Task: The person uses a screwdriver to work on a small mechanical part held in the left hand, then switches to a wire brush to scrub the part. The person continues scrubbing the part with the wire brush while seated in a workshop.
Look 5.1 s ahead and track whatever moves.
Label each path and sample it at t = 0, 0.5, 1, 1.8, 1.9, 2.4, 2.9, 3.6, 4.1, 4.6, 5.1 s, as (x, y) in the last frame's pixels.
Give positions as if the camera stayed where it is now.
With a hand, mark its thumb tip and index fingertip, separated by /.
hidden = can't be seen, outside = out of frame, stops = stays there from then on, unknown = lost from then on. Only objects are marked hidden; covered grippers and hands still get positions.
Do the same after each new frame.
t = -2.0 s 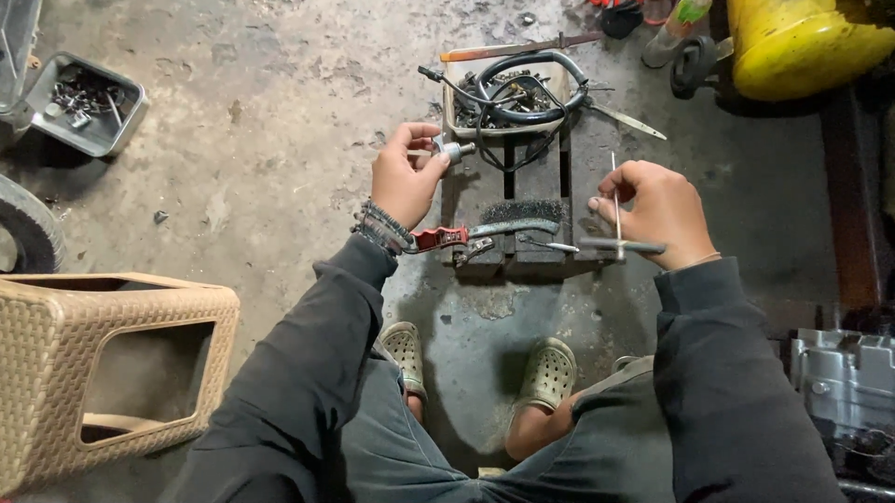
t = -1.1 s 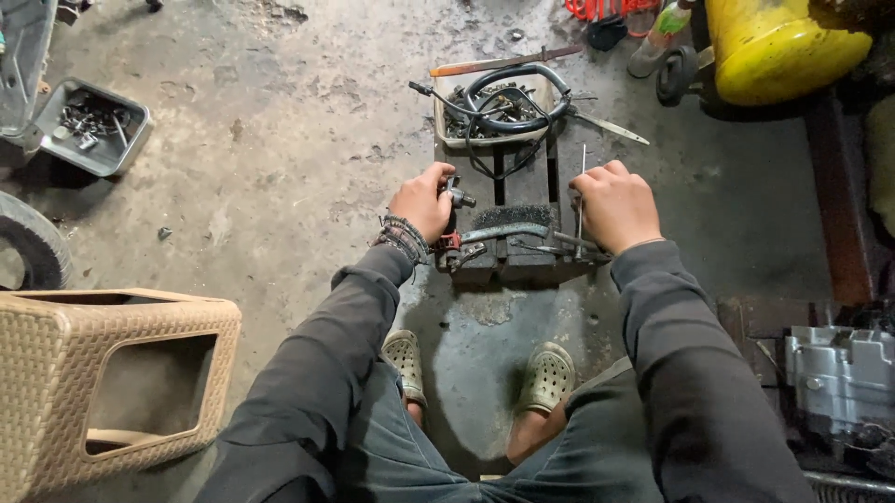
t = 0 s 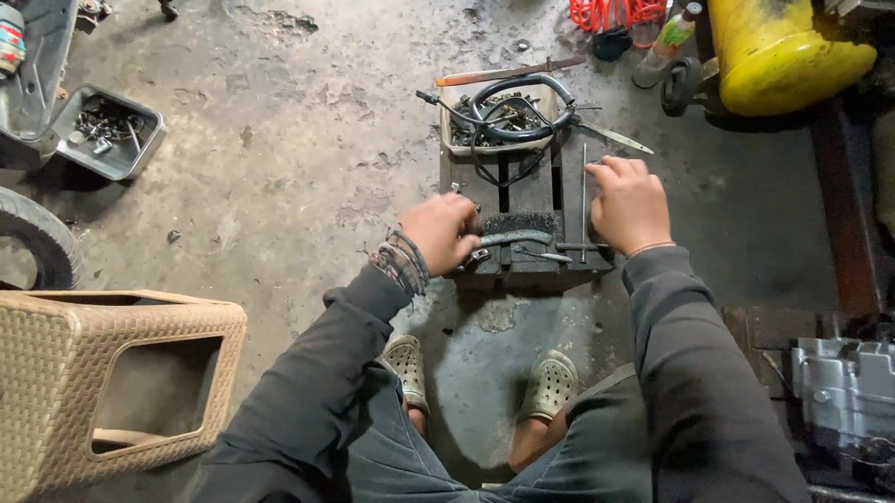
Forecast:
small metal rocker arm: (475, 257) hidden hidden (459, 196) (453, 191) (459, 191) (458, 182) (488, 184) (526, 188) (518, 185) (499, 175)
small toothbrush-style wire brush: (614, 137) (614, 137) (614, 137) (614, 137) (606, 135) hidden hidden hidden hidden hidden (690, 209)
left hand: (477, 242)/(472, 226) (476, 259)/(473, 260) (477, 269)/(468, 268) (454, 202)/(450, 191) (448, 201)/(443, 186) (452, 202)/(450, 185) (451, 194)/(451, 175) (483, 193)/(481, 176) (518, 194)/(521, 179) (510, 192)/(512, 176) (490, 184)/(491, 151)
right hand: (603, 199)/(589, 169) (600, 196)/(597, 168) (607, 196)/(607, 169) (622, 163)/(636, 125) (621, 163)/(627, 135) (612, 165)/(609, 156) (627, 175)/(629, 168) (559, 210)/(562, 206) (574, 270)/(571, 259) (582, 262)/(584, 260) (691, 237)/(678, 228)

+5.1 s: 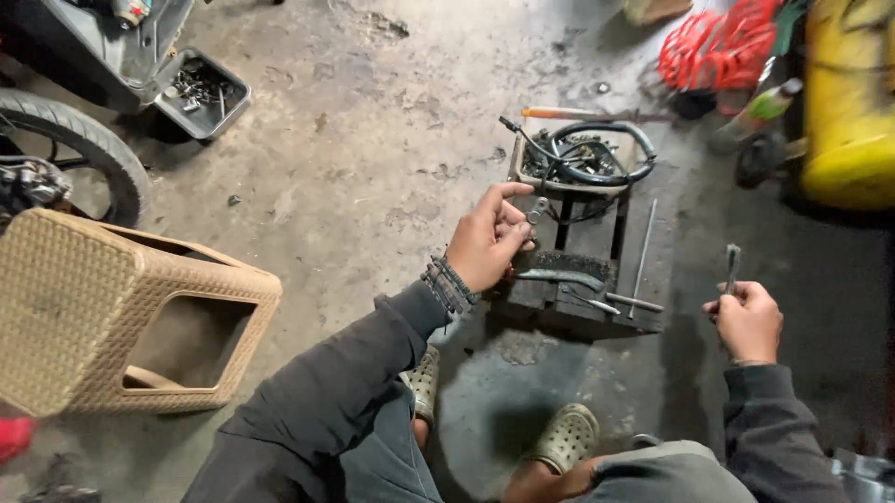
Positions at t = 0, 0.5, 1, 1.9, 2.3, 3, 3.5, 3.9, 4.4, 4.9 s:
small metal rocker arm: (534, 215) (522, 239) (524, 250) (517, 271) (522, 259) (520, 261) (519, 267) (535, 282) (540, 290) (536, 276)
small toothbrush-style wire brush: (731, 275) (634, 252) (570, 269) (560, 273) (557, 279) (552, 283) (581, 259) (569, 272) (575, 279) (579, 274)
left hand: (524, 223)/(529, 190) (514, 242)/(515, 204) (509, 268)/(511, 225) (511, 267)/(521, 228) (505, 269)/(519, 232) (499, 268)/(514, 232) (503, 271)/(516, 234) (520, 292)/(537, 245) (525, 302)/(541, 262) (525, 286)/(516, 299)
right hand: (729, 304)/(717, 292) (646, 250)/(622, 231) (586, 282)/(575, 266) (570, 284)/(553, 273) (569, 293)/(556, 278) (561, 294)/(551, 279) (591, 272)/(582, 257) (547, 284)/(544, 272) (549, 289)/(550, 284) (552, 276)/(551, 272)

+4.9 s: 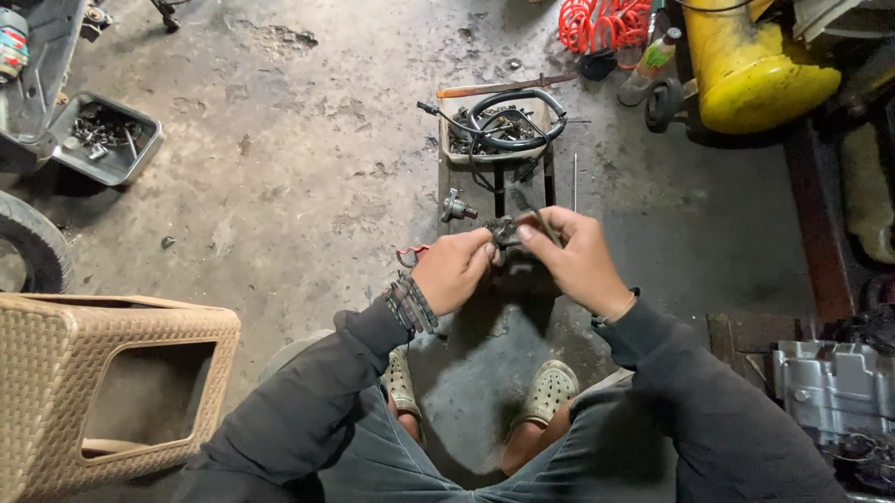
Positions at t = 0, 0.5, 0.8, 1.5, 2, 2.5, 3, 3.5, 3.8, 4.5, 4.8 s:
small metal rocker arm: (503, 233) (488, 222) (494, 225) (495, 231) (487, 225) (497, 234) (496, 240) (514, 264) (519, 268) (508, 247) (516, 252)
small toothbrush-style wire brush: (543, 224) (542, 212) (524, 230) (522, 242) (535, 226) (532, 240) (565, 204) (555, 240) (557, 249) (571, 227) (565, 243)
left hand: (495, 245)/(488, 260) (475, 233)/(472, 252) (483, 237)/(479, 255) (479, 241)/(477, 255) (484, 238)/(504, 252) (493, 248)/(505, 266) (489, 253)/(499, 274) (505, 273)/(511, 299) (507, 277)/(506, 301) (493, 250)/(499, 239) (498, 257)/(508, 239)
right hand: (519, 229)/(517, 226) (553, 215)/(547, 219) (539, 227)/(531, 228) (535, 235)/(532, 232) (552, 221)/(543, 221) (539, 228)/(531, 227) (574, 202)/(557, 199) (522, 254)/(514, 242) (519, 265)/(519, 261) (550, 241)/(535, 242) (528, 266)/(525, 243)

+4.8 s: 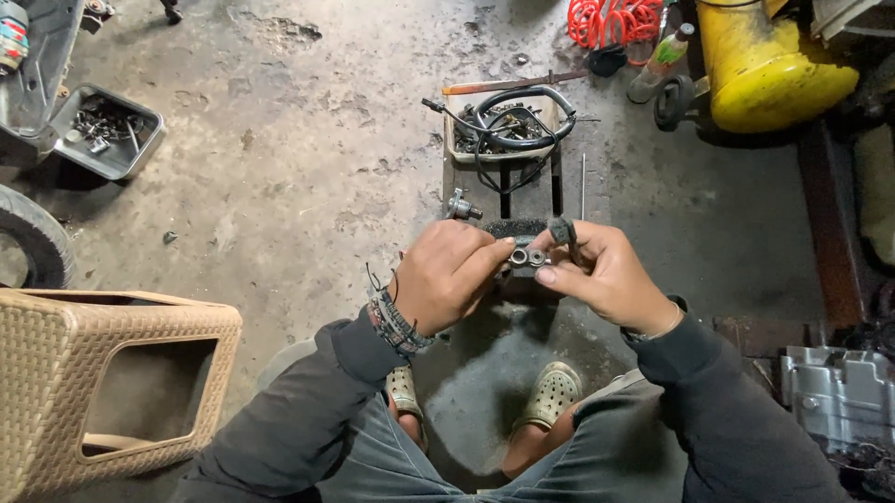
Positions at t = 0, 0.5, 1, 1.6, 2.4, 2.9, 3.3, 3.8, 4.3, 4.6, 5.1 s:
small metal rocker arm: (522, 257) (521, 266) (526, 275) (527, 280) (523, 279) (527, 285) (523, 278) (528, 283) (528, 286) (527, 290) (534, 293)
small toothbrush-style wire brush: (572, 247) (568, 282) (564, 327) (574, 334) (586, 318) (586, 327) (576, 307) (578, 325) (576, 335) (576, 339) (583, 336)
left hand: (503, 262)/(513, 244) (516, 277)/(514, 253) (513, 287)/(522, 255) (520, 294)/(524, 261) (511, 288)/(523, 253) (508, 288)/(524, 260) (502, 280)/(522, 258) (515, 300)/(525, 264) (511, 297)/(526, 267) (508, 297)/(521, 272) (503, 296)/(523, 285)
right hand: (533, 271)/(530, 246) (527, 277)/(532, 253) (539, 283)/(537, 263) (545, 285)/(540, 263) (535, 280)/(541, 268) (541, 286)/(547, 274) (530, 291)/(537, 270) (535, 295)/(535, 266) (536, 294)/(534, 271) (537, 293)/(539, 277) (543, 291)/(550, 283)

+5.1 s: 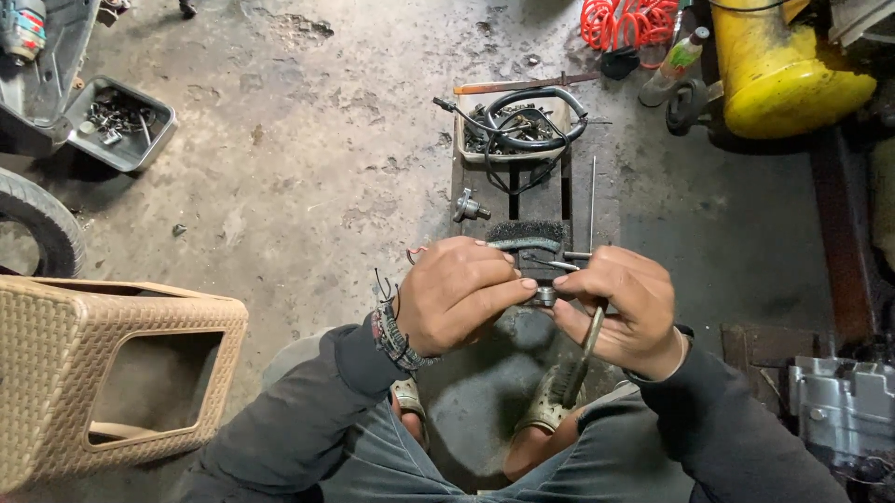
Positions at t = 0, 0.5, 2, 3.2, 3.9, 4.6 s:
small metal rocker arm: (543, 295) (537, 285) (490, 233) (517, 264) (519, 289) (508, 285)
small toothbrush-style wire brush: (590, 340) (588, 336) (577, 279) (551, 274) (548, 280) (541, 273)
left hand: (512, 297)/(532, 286) (523, 295)/(532, 265) (473, 231)/(516, 231) (506, 257)/(521, 287) (510, 285)/(500, 292) (499, 281)/(485, 288)
right hand: (551, 293)/(558, 285) (550, 288)/(553, 269) (544, 254)/(542, 248) (527, 271)/(534, 255) (533, 290)/(531, 288) (523, 287)/(520, 277)

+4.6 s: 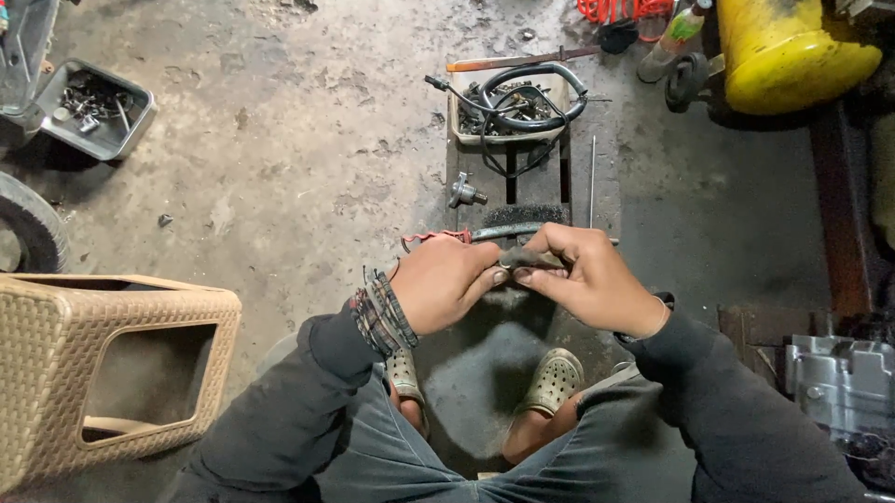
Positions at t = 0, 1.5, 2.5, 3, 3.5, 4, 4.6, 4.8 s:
small metal rocker arm: (509, 274) (511, 252) (519, 261) (520, 272) (516, 258) stops
small toothbrush-style wire brush: (543, 261) (576, 235) (554, 251) (556, 253) (562, 245) (557, 238) (563, 239) (559, 250)
left hand: (500, 270)/(484, 277) (497, 257)/(515, 284) (507, 264)/(500, 296) (511, 275)/(492, 305) (509, 263)/(493, 290) (511, 262)/(498, 276) (513, 263)/(517, 258) (516, 261)/(523, 258)
right hand: (524, 276)/(521, 266) (542, 259)/(533, 227) (526, 273)/(527, 255) (526, 286)/(531, 274) (523, 265)/(532, 255) (530, 261)/(535, 250) (534, 261)/(539, 248) (524, 269)/(526, 257)

